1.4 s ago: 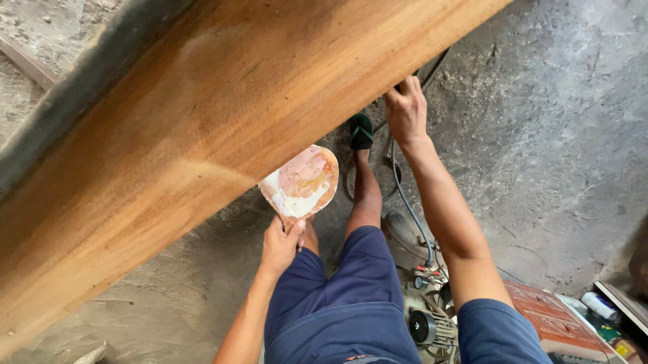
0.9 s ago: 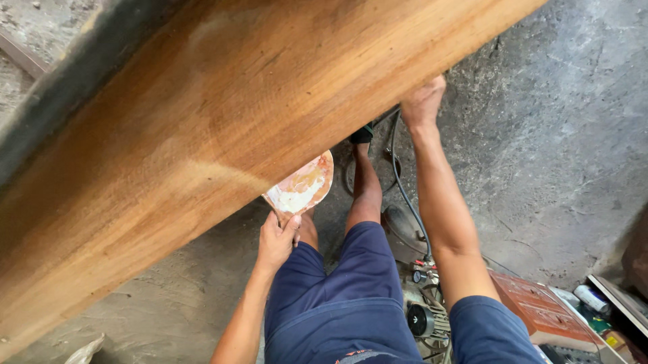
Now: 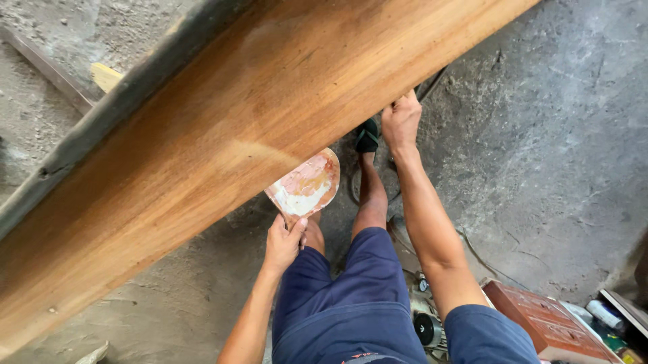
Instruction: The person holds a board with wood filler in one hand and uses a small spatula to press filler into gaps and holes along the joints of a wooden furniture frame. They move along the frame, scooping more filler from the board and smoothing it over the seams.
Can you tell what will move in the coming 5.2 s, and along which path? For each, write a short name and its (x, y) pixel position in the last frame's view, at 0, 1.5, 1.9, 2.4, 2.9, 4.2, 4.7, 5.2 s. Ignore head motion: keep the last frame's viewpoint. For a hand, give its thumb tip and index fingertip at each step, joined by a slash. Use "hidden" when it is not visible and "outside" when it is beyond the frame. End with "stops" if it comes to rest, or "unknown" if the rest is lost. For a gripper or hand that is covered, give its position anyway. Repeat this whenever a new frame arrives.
paddle-shaped board with filler: (304, 184) (303, 199) (308, 210) (304, 210) (308, 212) hidden hidden (297, 218)
left hand: (303, 220)/(301, 217) (298, 220)/(295, 224) (299, 221)/(299, 228) (296, 222)/(294, 229) (299, 220)/(298, 218) (299, 225)/(303, 228) (298, 226)/(300, 229) (295, 221)/(297, 220)
right hand: (388, 101)/(385, 92) (371, 121)/(376, 114) (363, 133)/(367, 118) (347, 141)/(350, 130) (359, 136)/(355, 127) (346, 151)/(346, 140) (351, 152)/(352, 141) (334, 154)/(333, 144)

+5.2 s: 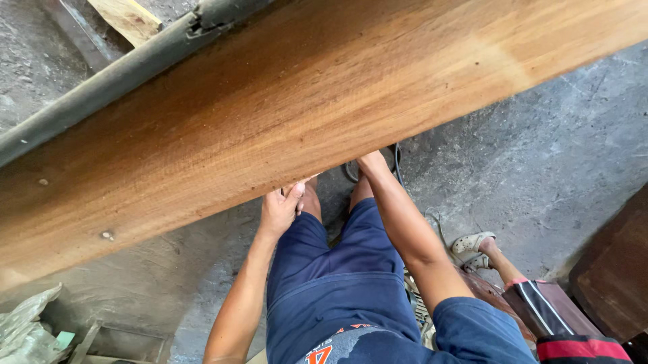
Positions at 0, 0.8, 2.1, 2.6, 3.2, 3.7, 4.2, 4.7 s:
paddle-shaped board with filler: (302, 181) hidden (300, 141) (317, 168) (308, 197) (306, 176) (281, 162) (284, 192)
small metal spatula: hidden hidden (399, 105) (433, 64) (402, 65) (420, 135) (318, 218) (304, 242)
left hand: (300, 184)/(301, 183) (307, 182)/(309, 189) (304, 187)/(300, 191) (324, 220)/(319, 219) (323, 240)/(318, 242) (317, 227)/(315, 230) (298, 228)/(295, 214) (302, 257)/(286, 222)
right hand: (345, 122)/(346, 111) (371, 102)/(373, 91) (408, 121)/(409, 108) (432, 78)/(440, 59) (399, 58)/(398, 46) (424, 155)/(423, 136) (339, 233)/(340, 225) (332, 253)/(330, 252)

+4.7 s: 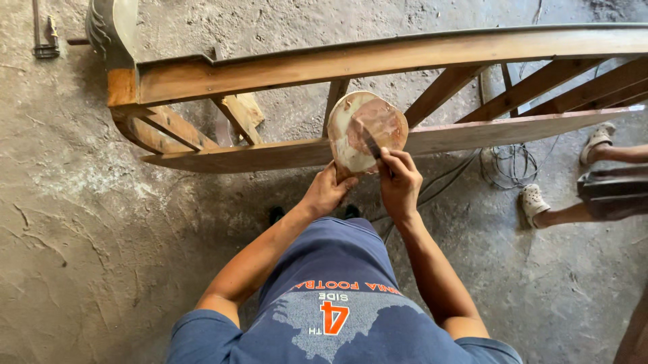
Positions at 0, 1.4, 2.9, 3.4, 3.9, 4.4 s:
paddle-shaped board with filler: (367, 131) (305, 180) (291, 204) (286, 203) stops
small metal spatula: (373, 146) (389, 183) hidden hidden hidden (374, 176)
left hand: (356, 179)/(353, 161) (289, 201)/(294, 211) (281, 218)/(280, 229) (275, 218)/(274, 229) stops
right hand: (381, 159)/(383, 152) (387, 193)/(391, 187) (378, 174)/(379, 169) (384, 175)/(386, 169) (370, 177)/(372, 171) (370, 183)/(374, 175)

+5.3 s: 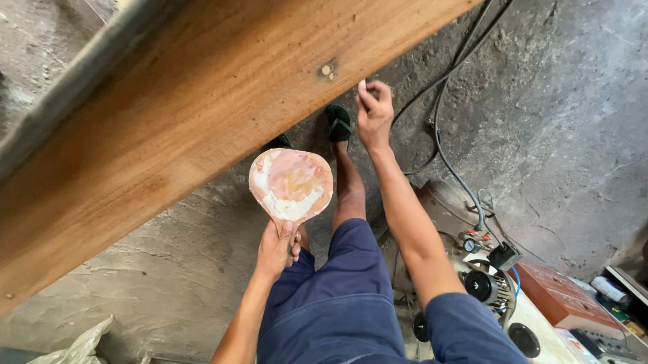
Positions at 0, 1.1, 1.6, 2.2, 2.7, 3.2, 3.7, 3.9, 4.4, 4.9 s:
right hand: (362, 96)/(363, 85) (385, 89)/(385, 80) (353, 116)/(350, 108) (363, 107)/(364, 99) (333, 119)/(330, 110) (364, 84)/(358, 75) (341, 123)/(335, 115) (365, 110)/(362, 102) (395, 70)/(397, 64) (381, 106)/(381, 95)

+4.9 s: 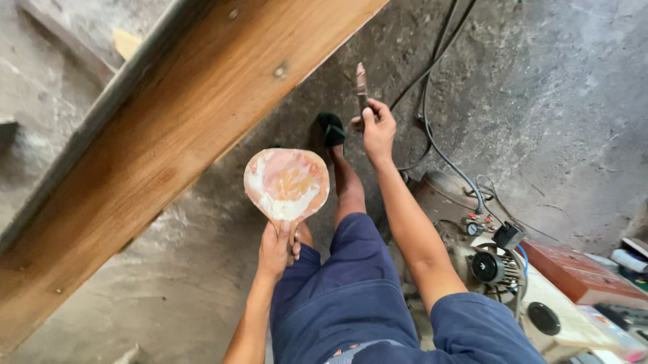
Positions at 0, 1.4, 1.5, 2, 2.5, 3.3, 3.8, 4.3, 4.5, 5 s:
paddle-shaped board with filler: (287, 185) (291, 150) (291, 150) (268, 157) (205, 210) (181, 174) (152, 192) (187, 173) (175, 194) (196, 212)
small metal spatula: (362, 94) (364, 120) (347, 124) (257, 223) (267, 288) (331, 209) (311, 178) (251, 248) (301, 289) (234, 267)
left hand: (286, 220)/(293, 223) (318, 222)/(310, 200) (319, 225)/(305, 200) (295, 237)/(275, 211) (258, 274)/(260, 266) (272, 259)/(254, 244) (261, 254)/(250, 240) (246, 221)/(245, 222) (236, 243)/(238, 231) (265, 281)/(259, 272)
right hand: (365, 107)/(364, 97) (387, 139)/(387, 122) (375, 148)/(374, 132) (318, 213)/(306, 215) (330, 268)/(318, 281) (357, 239)/(358, 238) (319, 222)/(311, 205) (305, 267)/(293, 256) (317, 293)/(301, 297) (304, 263)/(280, 277)

